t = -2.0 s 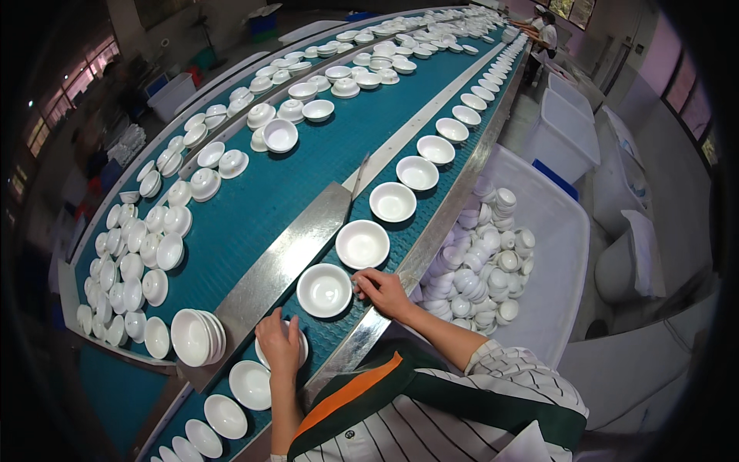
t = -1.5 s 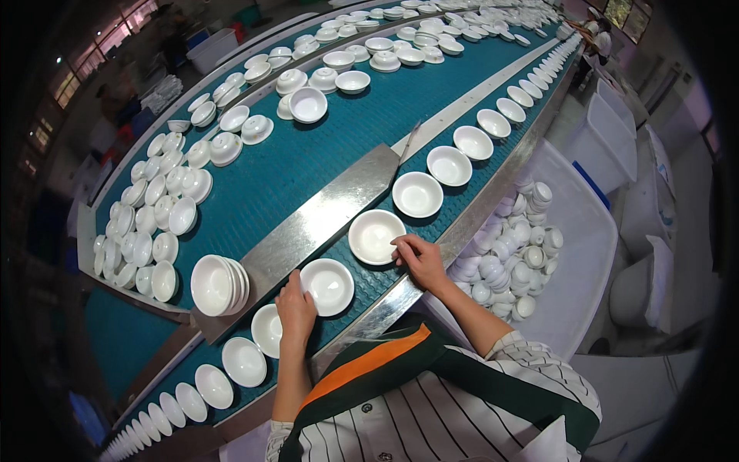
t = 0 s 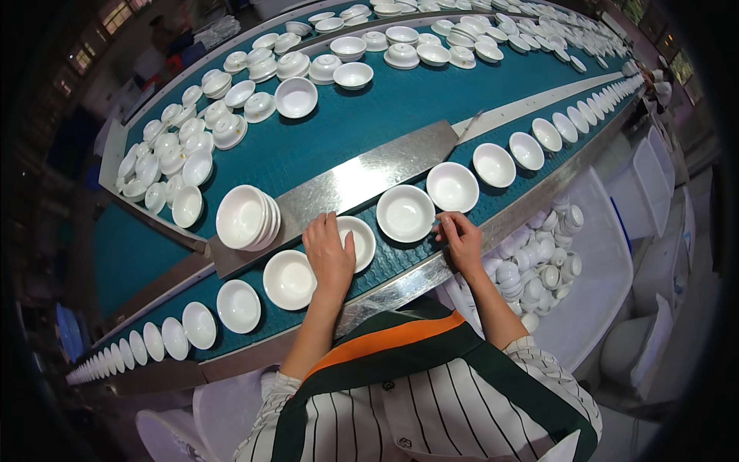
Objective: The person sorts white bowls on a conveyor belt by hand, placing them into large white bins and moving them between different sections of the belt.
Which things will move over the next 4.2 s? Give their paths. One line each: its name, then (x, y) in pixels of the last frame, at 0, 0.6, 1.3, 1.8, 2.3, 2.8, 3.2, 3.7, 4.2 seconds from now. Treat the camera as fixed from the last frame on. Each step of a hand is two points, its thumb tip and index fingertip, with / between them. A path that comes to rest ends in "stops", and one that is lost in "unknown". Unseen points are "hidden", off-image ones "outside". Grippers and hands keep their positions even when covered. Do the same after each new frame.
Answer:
white bowl: (565, 127) (565, 127) (565, 127) (565, 127) (565, 127) (565, 127) (561, 137) (557, 141) (556, 143)
left hand: (346, 233)/(334, 213) (370, 226)/(365, 204) (427, 192)/(421, 169) (440, 194)/(437, 175) (494, 168)/(479, 152) (499, 167)/(492, 146) (502, 163)/(497, 152) (524, 153)/(516, 137) (550, 146)/(541, 132)
right hand: (444, 218)/(437, 218) (474, 200)/(467, 199) (507, 180)/(500, 180) (525, 170)/(519, 171) (540, 158)/(538, 151) (531, 178)/(527, 168) (561, 136)/(566, 122) (552, 152)/(551, 144) (581, 125)/(584, 116)

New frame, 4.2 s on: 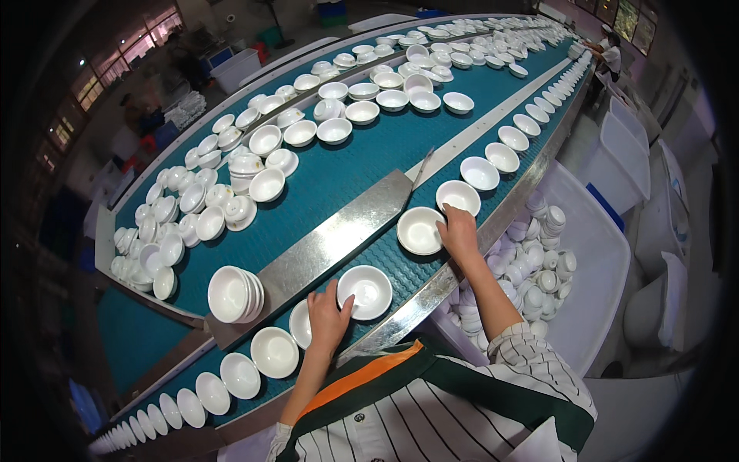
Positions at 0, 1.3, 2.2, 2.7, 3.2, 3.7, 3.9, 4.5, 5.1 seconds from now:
white bowl: (458, 103) (458, 103) (450, 109) (499, 148) (509, 143) stops
bluish white bowl: (479, 173) (464, 190) (472, 179) stops
left hand: (349, 301)/(335, 284) (405, 238)/(396, 221) (459, 203)/(452, 192) (479, 174)/(464, 165) (489, 162)/(479, 149) (492, 161)/(484, 150) (507, 145)/(498, 131) (519, 132)/(509, 123) (522, 124)/(515, 114)
right hand: (438, 223)/(444, 206) (461, 205)/(455, 192) (453, 112)/(456, 111) (486, 155)/(479, 152) (521, 165)/(514, 155) (530, 146)/(524, 138) (532, 126)/(528, 118) (539, 130)/(535, 124) (529, 110)/(529, 110)

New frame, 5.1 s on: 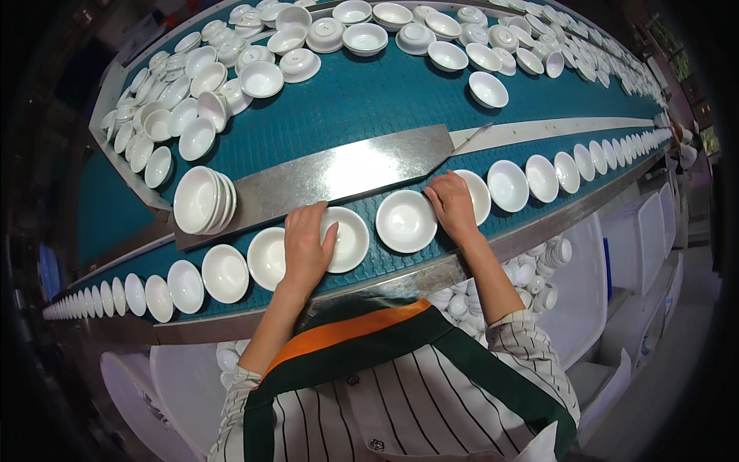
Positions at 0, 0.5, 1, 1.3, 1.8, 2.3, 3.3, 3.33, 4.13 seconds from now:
left hand: (335, 228)/(327, 206) (367, 223)/(368, 201) (413, 210)/(411, 195) (442, 202)/(440, 176) (456, 197)/(455, 177) (494, 187)/(490, 172) (554, 175)/(551, 153) (553, 174)/(551, 152) (565, 168)/(563, 149)
right hand: (427, 190)/(430, 190) (478, 224)/(474, 214) (503, 224)/(497, 225) (515, 218)/(510, 221) (515, 219)/(510, 220) (537, 211)/(534, 210) (572, 194)/(568, 196) (573, 193)/(569, 195) (591, 185)/(588, 186)

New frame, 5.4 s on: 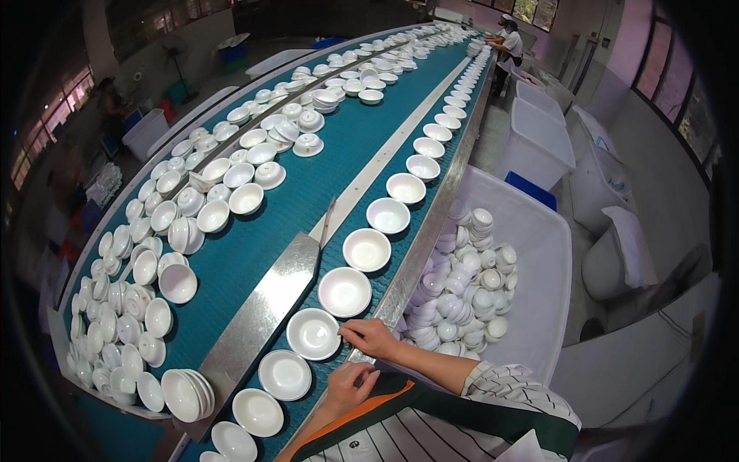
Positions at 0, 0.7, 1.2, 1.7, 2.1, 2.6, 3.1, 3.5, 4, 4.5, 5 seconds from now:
left hand: (375, 374)/(370, 368) (418, 334)/(414, 330) (435, 314)/(430, 309) (460, 271)/(457, 269) (455, 253)/(456, 246) (450, 234)/(449, 227) (470, 211)/(472, 205) (462, 180)/(460, 179) (420, 180)/(403, 170) (419, 163)/(407, 158) (422, 154)/(410, 145)
right hand: (343, 333)/(340, 331) (375, 285)/(375, 284) (394, 261)/(392, 262) (424, 212)/(418, 218) (402, 278)/(386, 284) (430, 290)/(416, 299) (433, 257)/(425, 262) (439, 189)/(430, 191) (435, 165)/(429, 154) (436, 153)/(431, 148) (442, 143)/(438, 137)

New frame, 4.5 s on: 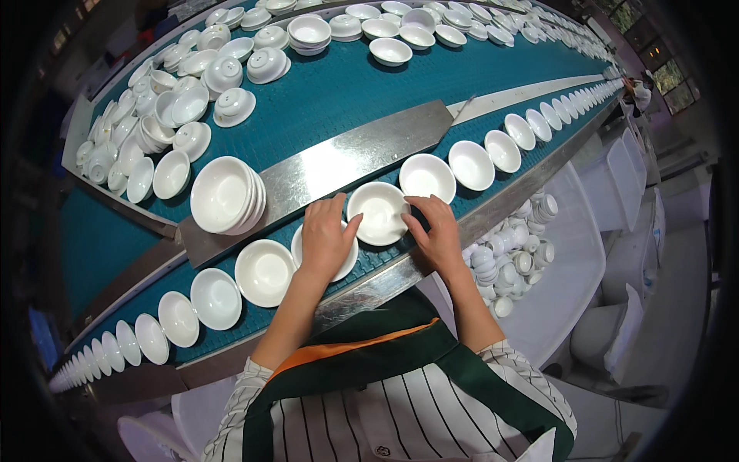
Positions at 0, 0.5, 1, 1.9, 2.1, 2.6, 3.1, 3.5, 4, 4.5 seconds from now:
left hand: (356, 219)/(344, 198) (388, 201)/(379, 175) (416, 188)/(409, 161) (469, 172)/(463, 149) (462, 170)/(458, 148) (494, 157)/(481, 138) (511, 148)/(507, 130) (507, 145)/(504, 126) (521, 140)/(515, 126) (540, 132)/(534, 117)
right hand: (404, 220)/(407, 205) (449, 201)/(453, 186) (473, 187)/(476, 175) (511, 140)/(514, 125) (511, 143)/(511, 126) (522, 155)/(519, 140) (538, 146)/(536, 142) (549, 134)/(546, 126) (553, 133)/(551, 127) (559, 130)/(558, 126)

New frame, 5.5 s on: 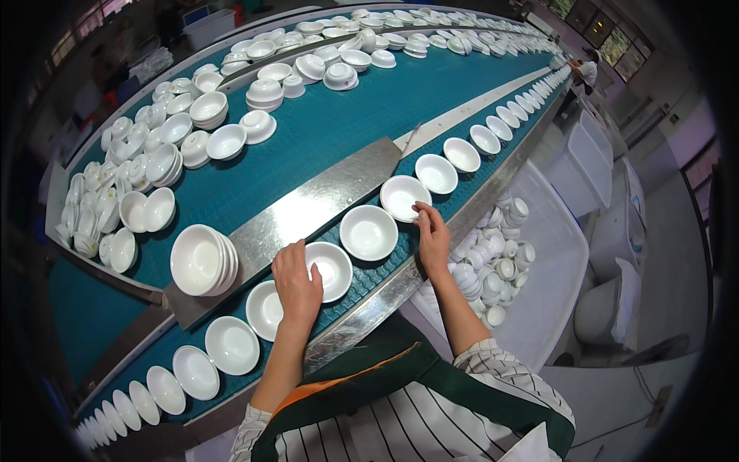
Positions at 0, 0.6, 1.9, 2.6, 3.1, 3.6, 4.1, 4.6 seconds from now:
left hand: (311, 267)/(302, 243) (364, 234)/(355, 218) (412, 196)/(406, 178) (437, 175)/(428, 157) (461, 159)/(453, 146) (473, 147)/(465, 132) (475, 144)/(469, 132) (493, 133)/(483, 124)
right hand: (420, 213)/(415, 204) (455, 171)/(455, 168) (491, 158)/(488, 152) (496, 148)/(496, 142) (501, 141)/(500, 138) (502, 136)/(502, 133) (511, 125)/(510, 123) (518, 120)/(519, 114)

